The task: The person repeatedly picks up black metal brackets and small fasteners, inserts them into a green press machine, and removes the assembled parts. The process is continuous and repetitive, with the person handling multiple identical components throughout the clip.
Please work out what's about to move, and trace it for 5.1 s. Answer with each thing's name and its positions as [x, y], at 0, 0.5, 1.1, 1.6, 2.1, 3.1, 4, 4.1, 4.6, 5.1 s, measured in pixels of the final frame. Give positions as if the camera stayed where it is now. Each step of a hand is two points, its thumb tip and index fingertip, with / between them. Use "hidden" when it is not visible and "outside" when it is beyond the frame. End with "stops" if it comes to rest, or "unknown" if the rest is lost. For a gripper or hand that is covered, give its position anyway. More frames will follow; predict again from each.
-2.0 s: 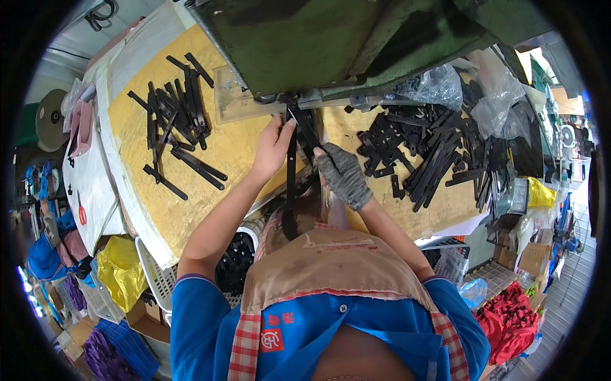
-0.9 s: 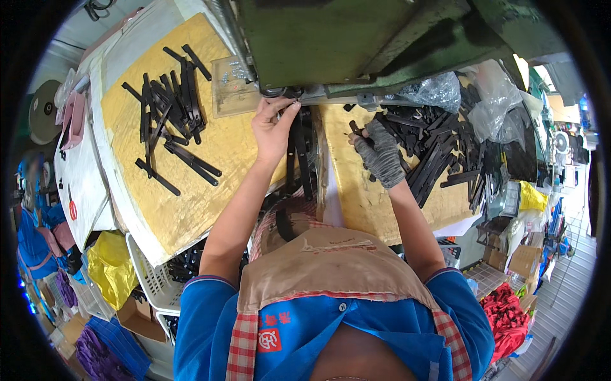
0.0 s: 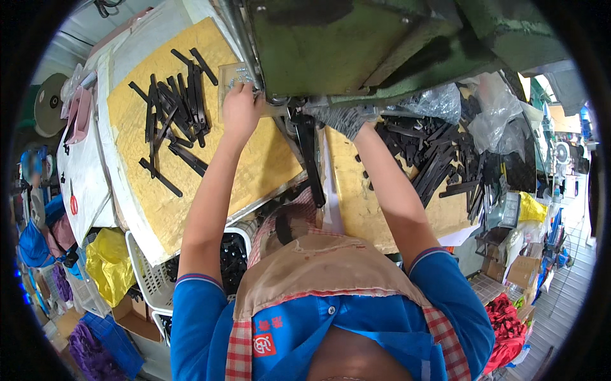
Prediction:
long black metal strip with tab: [308, 160] [308, 160] [303, 159] [251, 174] hidden hidden hidden hidden hidden hidden
flat black metal strip: [312, 162] [312, 162] [305, 161] [261, 178] hidden hidden hidden hidden hidden hidden
small black angle bracket: [307, 116] [309, 113] [308, 113] [225, 129] hidden hidden hidden hidden hidden hidden
long black metal strip with tab: [191, 162] [191, 162] [191, 162] [191, 162] [200, 158] [284, 163] [290, 161] stops
flat black metal strip: hidden hidden hidden hidden [426, 202] [327, 168] [317, 169] stops
small black angle bracket: hidden hidden hidden hidden hidden hidden [361, 142] [371, 140] [308, 116] [305, 117]
left hand: [258, 96]/[253, 88] [280, 110]/[281, 104] [301, 162]/[306, 163] [271, 181]/[279, 176] [188, 146]/[177, 155] [285, 94]/[284, 86] [294, 113]/[292, 105] [279, 104]/[274, 95] [258, 102]/[252, 92] [293, 142]/[288, 130]
right hand: [301, 101]/[302, 87] [320, 95]/[313, 99] [336, 91]/[323, 97] [411, 152]/[412, 148] [437, 174]/[438, 176] [301, 128]/[303, 145] [360, 150]/[367, 138] [365, 150]/[372, 139] [300, 96]/[301, 95] [306, 124]/[307, 123]

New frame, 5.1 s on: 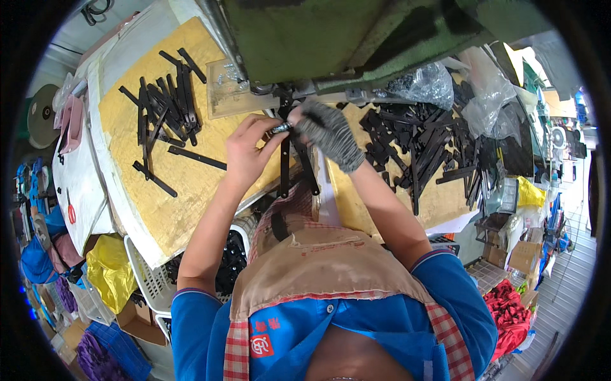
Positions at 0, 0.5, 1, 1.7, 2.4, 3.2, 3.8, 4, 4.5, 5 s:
long black metal strip with tab: [198, 157] [198, 157] [198, 157] [198, 157] [198, 157] [201, 157] [184, 180] [261, 162] [282, 153] [284, 151]
flat black metal strip: hidden hidden hidden hidden hidden hidden [335, 169] [331, 164] [312, 156] [301, 153]
left hand: [282, 135]/[276, 123] [288, 129]/[293, 146] [280, 132]/[294, 145] [242, 145]/[255, 157] [295, 148]/[306, 162] [183, 142]/[170, 153] [180, 151]/[179, 157] [258, 127]/[256, 140] [271, 105]/[270, 106] [276, 67]/[279, 61]
right hand: [294, 116]/[296, 115] [300, 152]/[300, 141] [301, 163]/[299, 152] [284, 109]/[290, 102] [322, 95]/[315, 92] [421, 163]/[423, 162] [335, 157]/[336, 156] [328, 145]/[329, 148] [297, 129]/[300, 126] [357, 139]/[366, 119]

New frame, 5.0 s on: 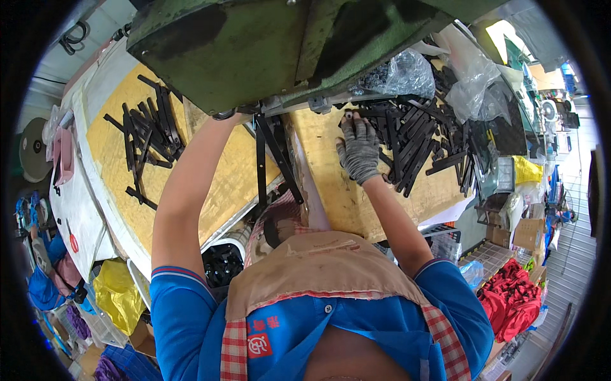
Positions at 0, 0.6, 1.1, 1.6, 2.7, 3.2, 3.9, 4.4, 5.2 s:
small black angle bracket: hidden hidden hidden [349, 122] [328, 127] [273, 111] [269, 124] [266, 117] [274, 116]
left hand: [250, 79]/[253, 72] [245, 108]/[247, 101] [243, 97]/[242, 85] [249, 74]/[249, 66] [252, 116]/[251, 118] [227, 128]/[231, 125] [264, 152]/[261, 151] [224, 144]/[238, 148] [274, 163]/[285, 172]
right hand: [340, 140]/[346, 119] [331, 140]/[337, 123] [336, 142]/[346, 129] [350, 124]/[348, 118] [334, 131]/[331, 128] [263, 112]/[269, 111] [271, 154]/[268, 155] [265, 122]/[268, 112] [284, 104]/[282, 105]

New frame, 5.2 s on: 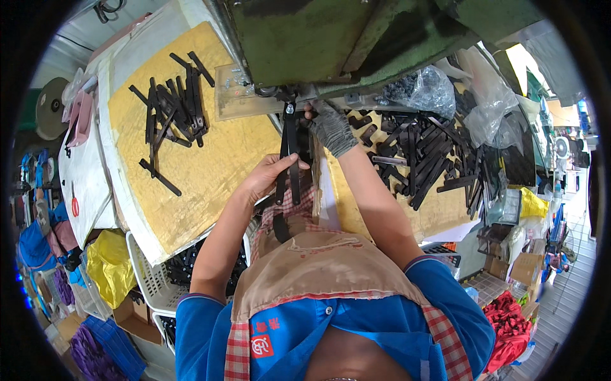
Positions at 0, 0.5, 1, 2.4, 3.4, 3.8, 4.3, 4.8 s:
long black metal strip with tab: [284, 158] [272, 168] hidden hidden hidden hidden hidden hidden
flat black metal strip: [293, 158] [286, 168] hidden hidden hidden hidden hidden hidden
small black angle bracket: [301, 112] [265, 112] hidden hidden hidden hidden hidden hidden
long black metal strip with tab: hidden hidden [182, 108] [203, 134] [273, 153] [273, 153] [275, 153] [278, 155]
flat black metal strip: hidden hidden hidden [376, 176] [304, 159] stops
small black angle bracket: hidden hidden hidden hidden [359, 123] [356, 130] [342, 123] [300, 112]
left hand: [295, 156]/[304, 167] [278, 160]/[290, 163] [188, 96]/[174, 95] [205, 128]/[205, 137] [286, 74]/[288, 66] [272, 92]/[274, 84] [288, 107]/[285, 116] [255, 117]/[259, 116]
right hand: [312, 102]/[310, 103] [392, 142]/[395, 136] [417, 164]/[425, 158] [376, 166]/[374, 169] [347, 138]/[351, 129] [356, 140]/[359, 128] [331, 129]/[338, 115] [301, 107]/[298, 106]

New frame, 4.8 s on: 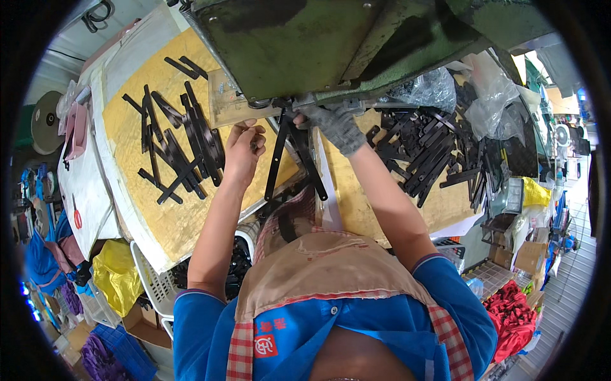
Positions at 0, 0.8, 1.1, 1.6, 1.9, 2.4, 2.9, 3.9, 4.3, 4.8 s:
long black metal strip with tab: [276, 159] [276, 159] [276, 159] [276, 159] [279, 164] [187, 241] hidden hidden hidden hidden
flat black metal strip: [307, 160] [307, 160] [307, 160] [307, 160] [301, 163] [216, 225] hidden hidden hidden hidden
small black angle bracket: [297, 114] [295, 115] [296, 116] [301, 113] [300, 117] [190, 274] hidden hidden hidden hidden
long black metal strip with tab: hidden hidden hidden [222, 167] [222, 167] [222, 167] [230, 170] [285, 155] [287, 160] [288, 162]
flat black metal strip: hidden hidden hidden hidden hidden hidden [400, 162] [337, 150] [313, 158] [302, 162]
left hand: [251, 122]/[255, 121] [258, 127]/[266, 126] [264, 112]/[266, 110] [287, 128]/[269, 113] [294, 157]/[305, 164] [237, 200]/[235, 192] [240, 182]/[230, 191] [273, 87]/[274, 76] [294, 61]/[294, 54] [285, 114]/[285, 113]
right hand: [298, 109]/[295, 108] [317, 98]/[307, 103] [321, 100]/[311, 104] [324, 99]/[316, 103] [325, 100]/[315, 104] [396, 163]/[398, 148] [398, 164]/[401, 152] [331, 142]/[334, 139] [305, 144]/[308, 145] [332, 152]/[337, 143]

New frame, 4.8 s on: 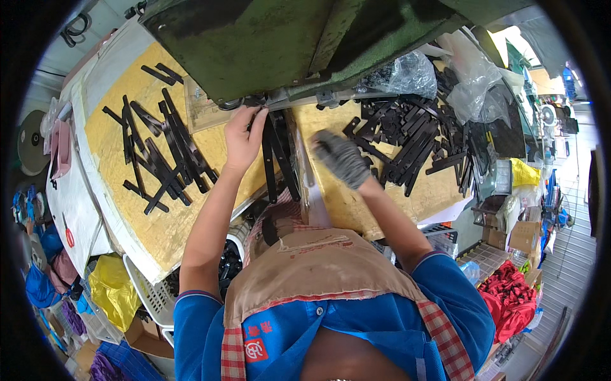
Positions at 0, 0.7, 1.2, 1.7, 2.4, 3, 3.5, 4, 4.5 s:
small black angle bracket: hidden [294, 105] [278, 106] [276, 112] hidden hidden hidden hidden hidden
long black metal strip with tab: hidden hidden [190, 145] [190, 145] [190, 148] [274, 167] [263, 161] [258, 160] [258, 160]
flat black metal strip: hidden hidden hidden hidden hidden [323, 151] [292, 155] [281, 157] [281, 157]
left hand: [263, 112]/[262, 111] [231, 142]/[235, 140] [267, 114]/[260, 110] [271, 160]/[284, 166] [213, 191]/[212, 177] [275, 123]/[269, 128] [251, 117]/[249, 117] [262, 69]/[266, 62] [247, 111]/[247, 103]
right hand: [313, 147]/[317, 138] [299, 103]/[298, 103] [278, 93]/[278, 97] [300, 87]/[288, 91] [381, 152]/[380, 140] [325, 146]/[325, 141] [288, 145]/[292, 140] [357, 181]/[372, 163] [335, 132]/[341, 109]

